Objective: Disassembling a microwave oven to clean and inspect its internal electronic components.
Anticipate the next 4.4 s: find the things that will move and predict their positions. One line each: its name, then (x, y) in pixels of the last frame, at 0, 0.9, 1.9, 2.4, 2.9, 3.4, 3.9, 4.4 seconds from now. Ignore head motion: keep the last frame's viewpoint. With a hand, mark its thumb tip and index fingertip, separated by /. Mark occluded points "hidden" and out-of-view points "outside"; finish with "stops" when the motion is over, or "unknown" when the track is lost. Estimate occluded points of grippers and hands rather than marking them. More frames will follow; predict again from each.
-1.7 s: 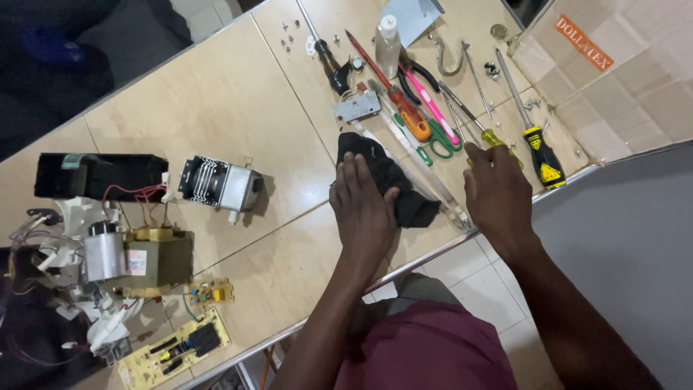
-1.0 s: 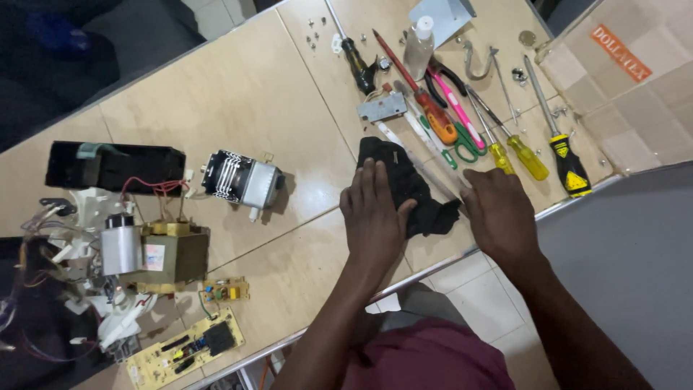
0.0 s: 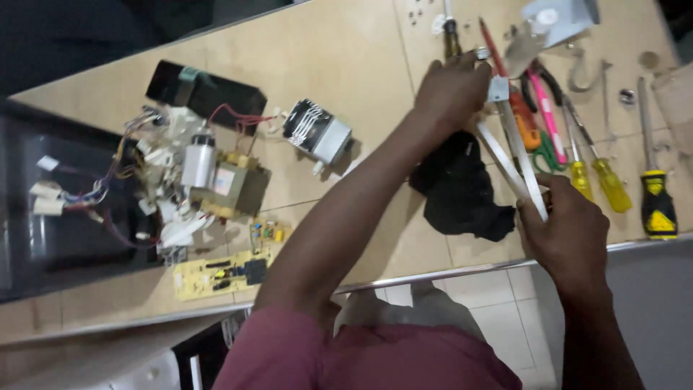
twin-tube heating element with metal bracket: (507, 146) (361, 65) (354, 72) stops
black-handled screwdriver: (450, 32) (450, 32) (460, 7) (407, 190) (383, 130) (391, 97) (389, 85) (394, 87)
red and orange screwdriver: (513, 97) (513, 97) (513, 97) (513, 97) (513, 97) (513, 97) (530, 109) (404, 84)
magnetron with cooling fins: (317, 132) (317, 132) (317, 132) (317, 132) (328, 130) (306, 163) (293, 152) (293, 152)
left hand: (475, 96)/(480, 86) (343, 17)/(347, 7) (328, 154)/(326, 137) (398, 118)/(417, 113) (352, 165)/(324, 99) (314, 196)/(301, 129) (395, 131)/(392, 102) (400, 120)/(391, 89)
right hand: (524, 204)/(537, 183) (366, 120)/(377, 85) (460, 34)/outside (404, 221)/(410, 179) (381, 152)/(391, 137) (388, 117)/(401, 96) (526, 136)/(539, 118) (406, 119)/(412, 91)

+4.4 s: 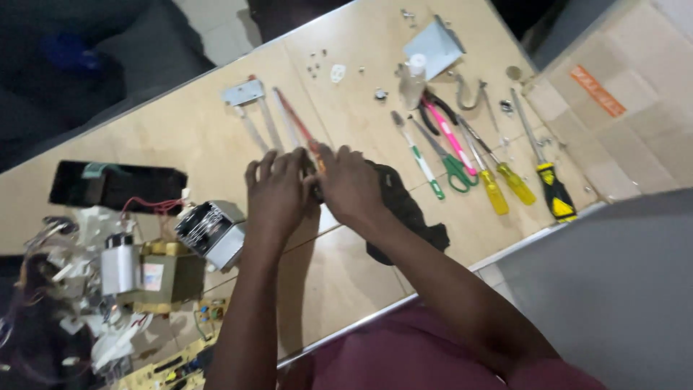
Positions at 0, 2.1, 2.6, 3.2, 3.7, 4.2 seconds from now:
yellow-handled screwdriver: (491, 186) hidden hidden (189, 329) outside outside
gray microwave chassis: (33, 325) outside outside outside outside outside
left hand: (315, 178)/(300, 150) outside outside outside outside outside

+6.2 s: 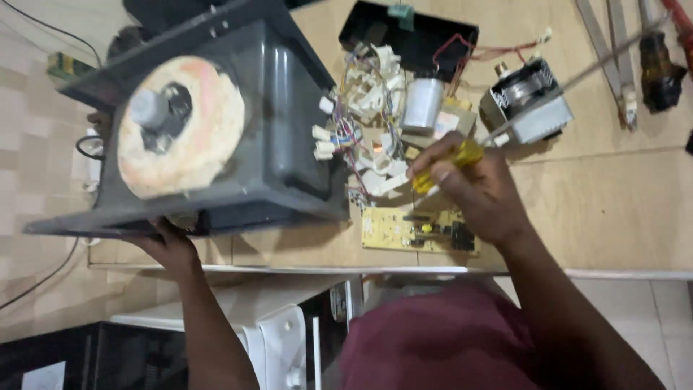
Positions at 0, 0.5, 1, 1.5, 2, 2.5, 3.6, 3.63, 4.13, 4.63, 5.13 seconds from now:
yellow-handled screwdriver: (457, 158) (434, 156) (447, 158) (419, 117) (397, 44) (350, 32) (370, 33) (367, 36) (329, 83) (322, 87) (312, 96)
gray microwave chassis: (206, 130) (201, 145) (117, 87) (197, 143) (201, 145) (183, 140) (189, 141) stops
left hand: (152, 218)/(111, 229) (247, 195)/(224, 189) (144, 107)/(85, 71) (276, 15)/(264, 21) (305, 39)/(284, 20) (286, 4)/(291, 14) (258, 23)/(268, 11) (257, 22)/(271, 10) (262, 23)/(267, 16) (260, 23)/(265, 9) (263, 21)/(265, 9)
right hand: (437, 166)/(421, 172) (433, 159)/(418, 156) (436, 175)/(441, 146) (427, 111)/(433, 91) (403, 37)/(411, 23) (354, 45)/(370, 23) (380, 34)/(394, 26) (376, 37)/(392, 30) (328, 97)/(346, 95) (318, 101)/(338, 100) (308, 115)/(332, 131)

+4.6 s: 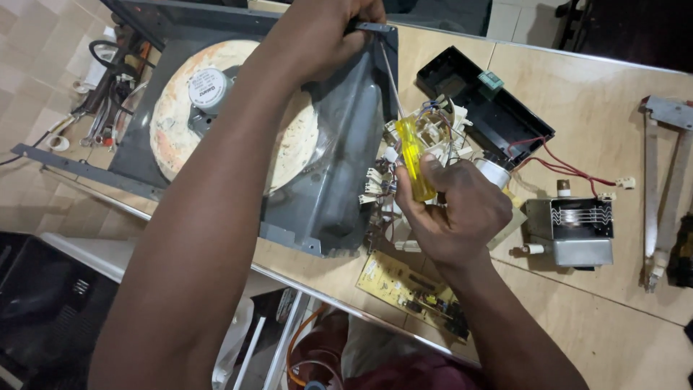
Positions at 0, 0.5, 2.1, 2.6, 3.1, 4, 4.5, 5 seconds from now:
yellow-handled screwdriver: (412, 152) (393, 152) (360, 137) (434, 250) (566, 314) (511, 228) (555, 144) (574, 130)
gray microwave chassis: (238, 125) (238, 123) (251, 148) stops
wiring harness with white plastic parts: (395, 171) (395, 171) (395, 171) (395, 171) (395, 171) (417, 167) (422, 158) (412, 150)
left hand: (361, 37)/(373, 27) (365, 37)/(373, 26) (381, 58)/(347, 81) unknown
right hand: (401, 163)/(421, 173) (382, 170)/(397, 193) (366, 150)/(351, 156) (446, 245)/(406, 239) (543, 311)/(562, 283) (509, 230)/(503, 213) (549, 132)/(576, 129) (576, 115)/(566, 121)

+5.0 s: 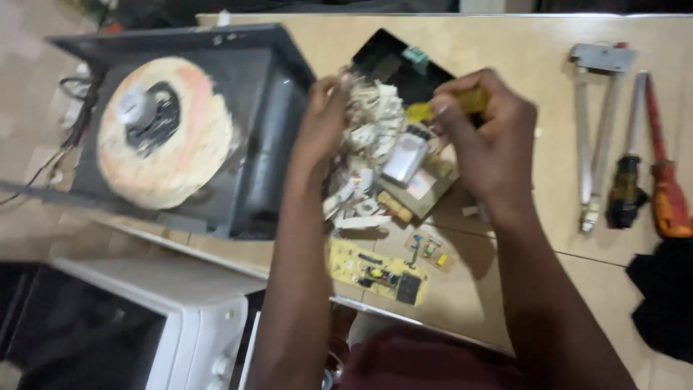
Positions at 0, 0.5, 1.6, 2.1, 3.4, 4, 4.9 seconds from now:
twin-tube heating element with metal bracket: (594, 130) (594, 130) (594, 130) (594, 130) (611, 123) (586, 141) outside
yellow-handled screwdriver: (444, 106) (495, 127) outside (561, 310) (559, 256) stops
wiring harness with white plastic parts: (360, 141) (356, 159) (356, 135) (342, 164) stops
left hand: (343, 82)/(345, 84) (351, 153)/(361, 149) (426, 174)/(394, 128) (553, 334)/(538, 283) (559, 167)/(566, 151) (614, 81)/(647, 59) outside
right hand: (435, 93)/(439, 98) (492, 119)/(491, 123) outside (540, 308)/(568, 319) (601, 229)/(606, 223) outside outside

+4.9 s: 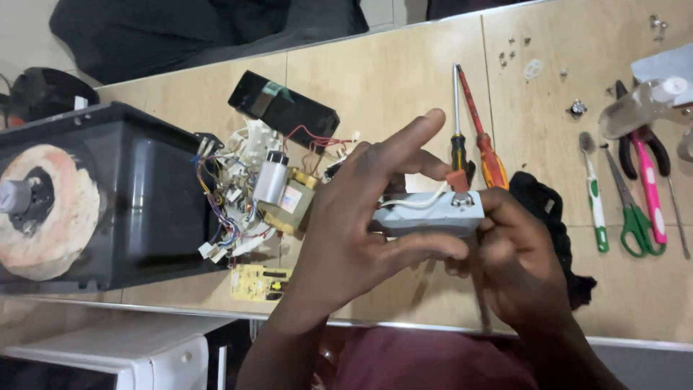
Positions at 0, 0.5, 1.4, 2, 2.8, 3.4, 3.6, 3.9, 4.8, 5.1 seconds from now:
twin-tube heating element with metal bracket: (431, 217) (390, 255) (420, 297) (460, 336) (426, 274) (406, 225) (402, 225) (401, 221) (421, 252) (419, 281)
black cloth: (550, 227) (550, 227) (621, 287) (553, 324) (487, 267) (436, 211) (442, 200) (438, 215) (472, 268) (536, 260)
left hand: (466, 255)/(430, 117) (425, 281)/(442, 205) (459, 294)/(467, 247) (493, 333)/(490, 317) (429, 294)/(456, 280) (356, 213)/(380, 265) (353, 211)/(411, 198) (359, 209)/(404, 217) (441, 283)/(446, 237) (445, 285)/(456, 275)
right hand: (480, 238)/(455, 220) (456, 249)/(440, 240) (688, 254)/(660, 230) (520, 263)/(512, 255) (411, 289)/(411, 290) (405, 253)/(401, 252) (426, 200)/(442, 202) (430, 211)/(432, 215) (463, 237)/(477, 229) (556, 215)/(580, 223)

